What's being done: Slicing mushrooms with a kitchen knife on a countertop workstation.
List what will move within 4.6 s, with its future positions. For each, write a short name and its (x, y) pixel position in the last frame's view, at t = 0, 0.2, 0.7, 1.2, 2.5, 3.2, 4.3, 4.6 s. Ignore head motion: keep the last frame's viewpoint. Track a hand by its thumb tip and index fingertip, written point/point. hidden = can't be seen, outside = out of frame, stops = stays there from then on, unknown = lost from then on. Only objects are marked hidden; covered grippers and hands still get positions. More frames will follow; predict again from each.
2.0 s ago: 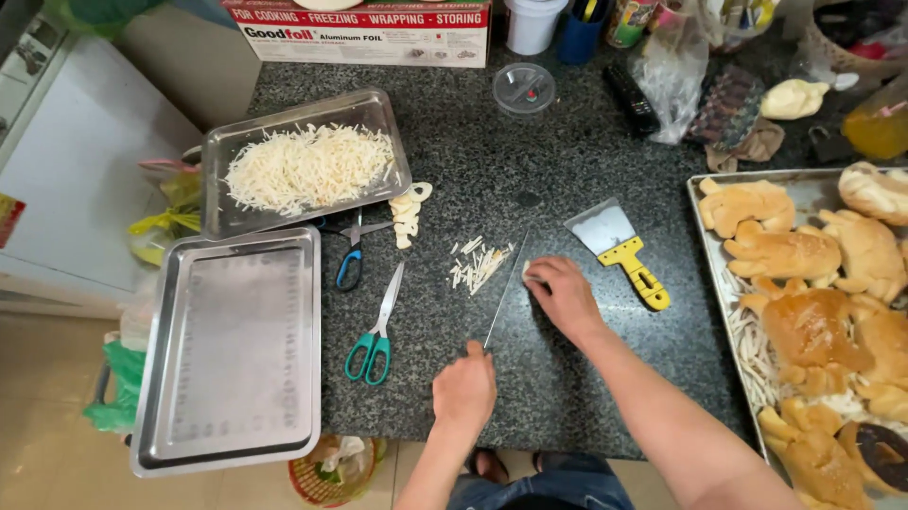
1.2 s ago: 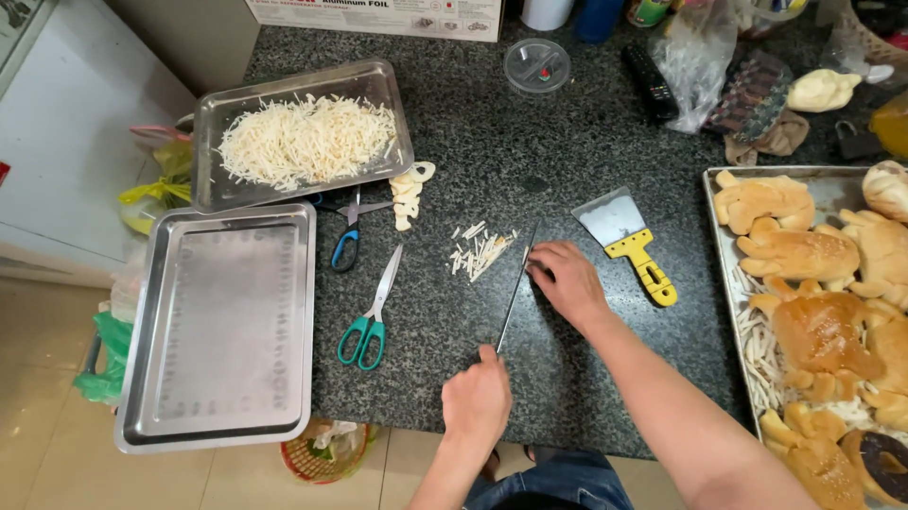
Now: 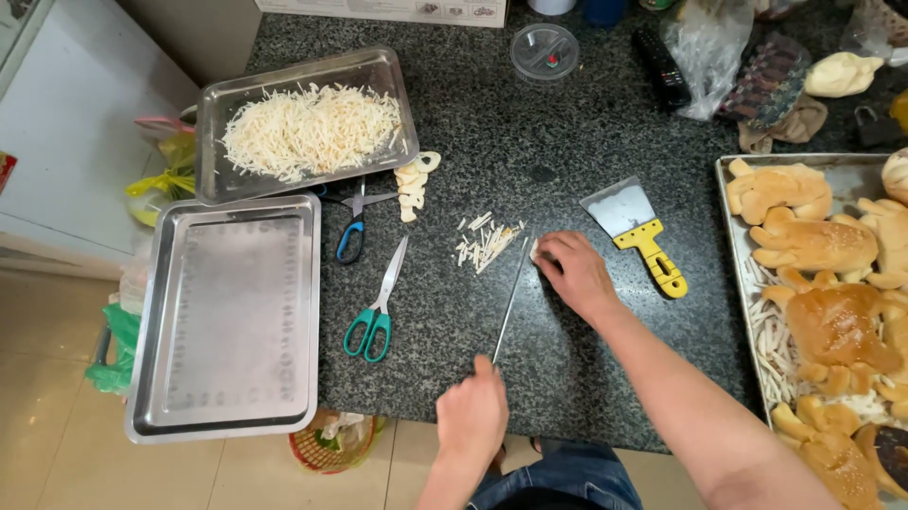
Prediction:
long kitchen knife: (506, 317) (515, 302) stops

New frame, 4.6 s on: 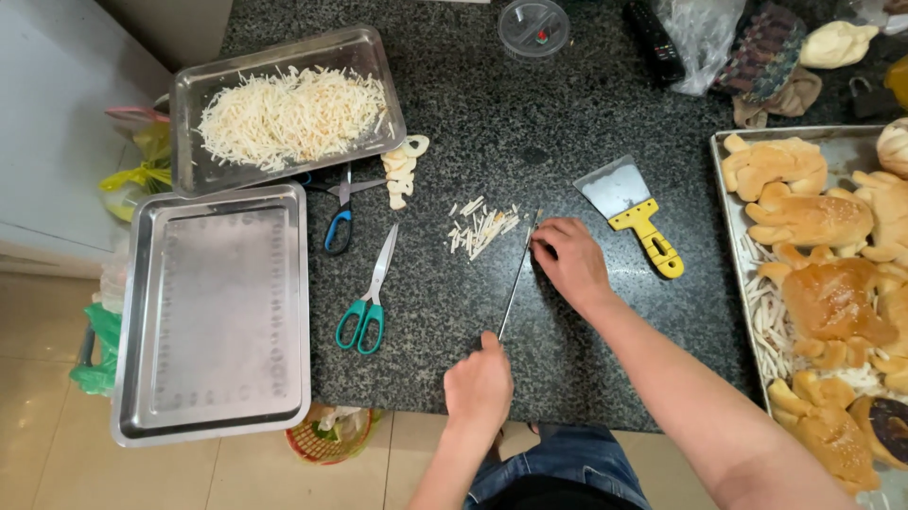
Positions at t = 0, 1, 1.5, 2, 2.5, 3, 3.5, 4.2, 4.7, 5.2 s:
long kitchen knife: (514, 292) (518, 279) (511, 304) (515, 294) (518, 287) (509, 324) (520, 298) (515, 310) (503, 318) (518, 298)
left hand: (495, 358)/(487, 355) (496, 348)/(488, 342) (489, 373)/(481, 364) (499, 357)/(487, 360) (495, 357)/(490, 350) (492, 393)/(479, 389) (506, 358)/(493, 361) (499, 372)/(487, 373) (490, 378)/(478, 381) (503, 358)/(492, 361)

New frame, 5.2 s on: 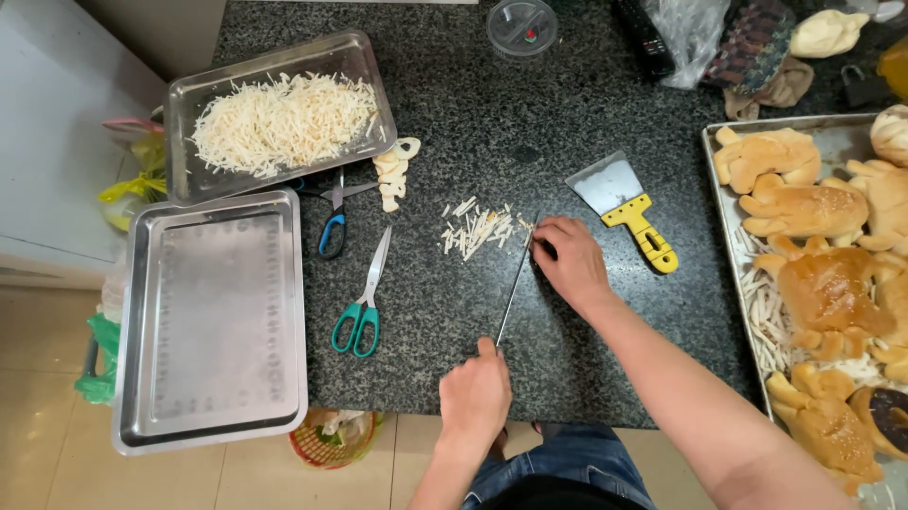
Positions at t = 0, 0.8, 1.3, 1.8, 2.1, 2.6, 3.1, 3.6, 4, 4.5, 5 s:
long kitchen knife: (511, 297) (508, 308) (514, 290) (520, 283) (512, 312) (501, 328) (516, 296) (519, 288) (513, 307) (500, 320) (517, 297)
left hand: (497, 357)/(486, 361) (486, 375)/(478, 372) (498, 354)/(487, 358) (503, 345)/(492, 347) (496, 378)/(484, 374) (486, 392)/(472, 384) (503, 357)/(492, 362) (505, 347)/(492, 352) (499, 374)/(488, 370) (489, 382)/(476, 383) (503, 358)/(490, 360)

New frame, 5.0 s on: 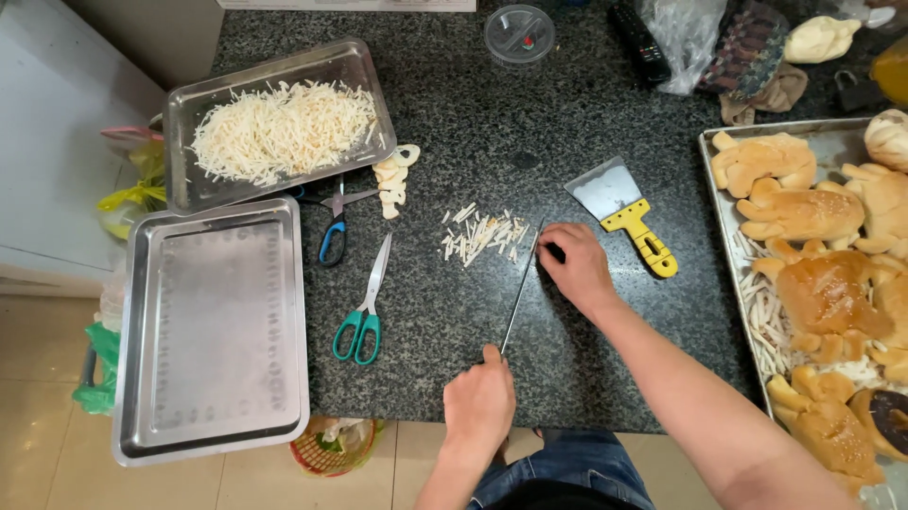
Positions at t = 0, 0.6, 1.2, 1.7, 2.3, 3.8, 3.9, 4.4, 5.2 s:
long kitchen knife: (516, 305) (520, 299) (506, 312) (522, 296) (512, 335) (516, 325) (510, 342) (527, 303) (522, 320)
left hand: (502, 366)/(490, 368) (505, 366)/(494, 365) (495, 368)/(483, 368) (508, 361)/(496, 362) (496, 406)/(485, 404) (499, 396)/(488, 388) (496, 411)/(483, 411) (514, 368)/(500, 370) (511, 389)/(498, 386)

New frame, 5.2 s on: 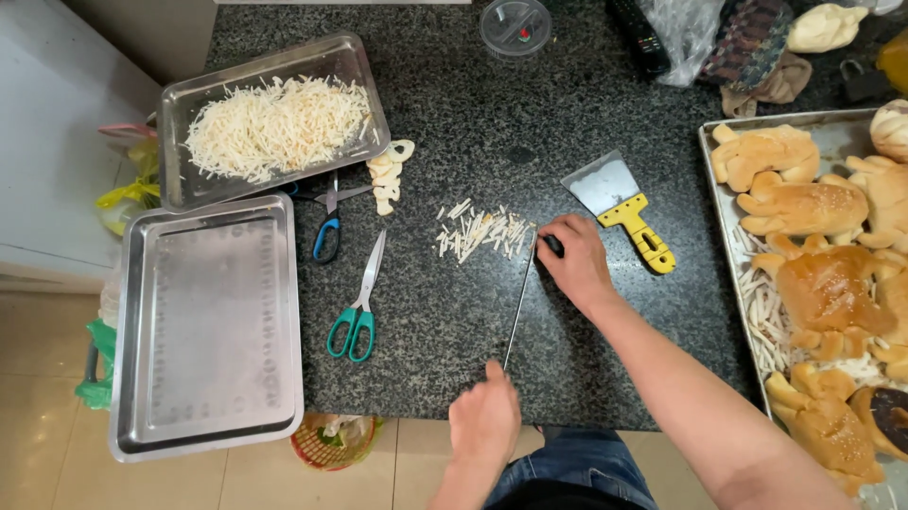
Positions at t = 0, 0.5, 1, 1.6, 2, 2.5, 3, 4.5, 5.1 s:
long kitchen knife: (516, 316) (501, 326) (518, 304) (520, 302) (506, 314) (519, 302) (524, 288) (508, 327) (527, 315)
left hand: (505, 385)/(493, 382) (490, 392)/(477, 391) (503, 368)/(493, 373) (509, 375)/(497, 373) (495, 379)/(482, 377) (507, 367)/(493, 368) (510, 352)/(499, 357) (493, 393)/(481, 394) (503, 375)/(487, 373)
right hand: (540, 244)/(542, 236) (541, 245)/(541, 238) (544, 245)/(544, 237) (542, 245)/(543, 238) (543, 244)/(543, 238) (545, 244)/(544, 238) (546, 245)/(545, 239) (543, 242)/(544, 240) (612, 235)/(608, 231)

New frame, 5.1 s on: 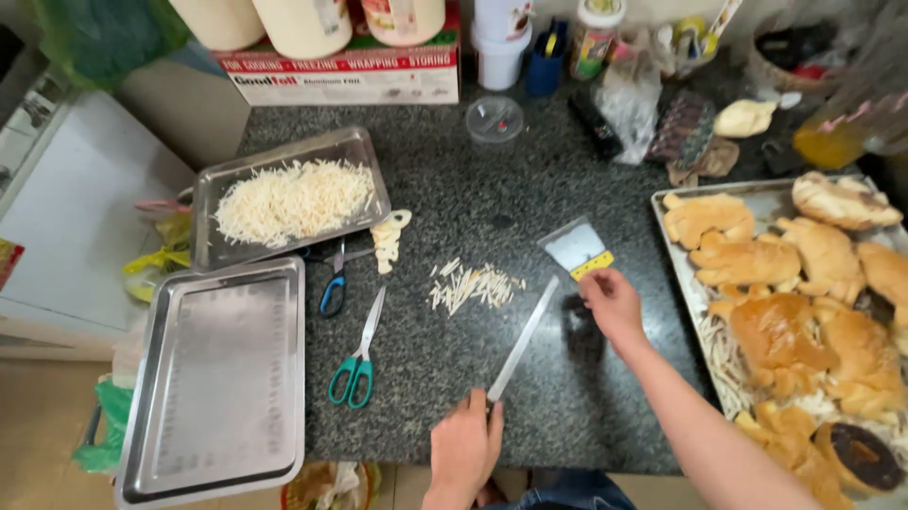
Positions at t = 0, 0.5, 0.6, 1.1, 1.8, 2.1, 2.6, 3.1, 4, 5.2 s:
long kitchen knife: (516, 353) (481, 332) (483, 315) (467, 324) (342, 278) (339, 285) (349, 283) (364, 287) (486, 315) (489, 319)
small pile of mushroom strips: (474, 286) (476, 282) (472, 277) (459, 268) stops
bunch of mushroom slices: (389, 237) (389, 237) (389, 237) (389, 237) (403, 229) (418, 224) stops
small mushroom slice: hidden hidden hidden hidden hidden hidden hidden (451, 204) (549, 279) (533, 281)
left hand: (497, 409)/(482, 408) (467, 376)/(463, 368) (457, 355)/(455, 352) (449, 368)/(444, 366) (332, 337)/(332, 333) (325, 343)/(325, 337) (331, 334)/(329, 329) (346, 347)/(345, 343) (466, 368)/(461, 366) (473, 367)/(468, 368)
right hand: (588, 283)/(585, 280) (598, 274)/(594, 270) (596, 276)/(591, 273) (579, 265)/(570, 267) (398, 236)/(422, 210) (403, 232)/(419, 212) (425, 233)/(422, 217) (449, 210)/(454, 201) (558, 291)/(554, 268) (542, 278)/(532, 272)

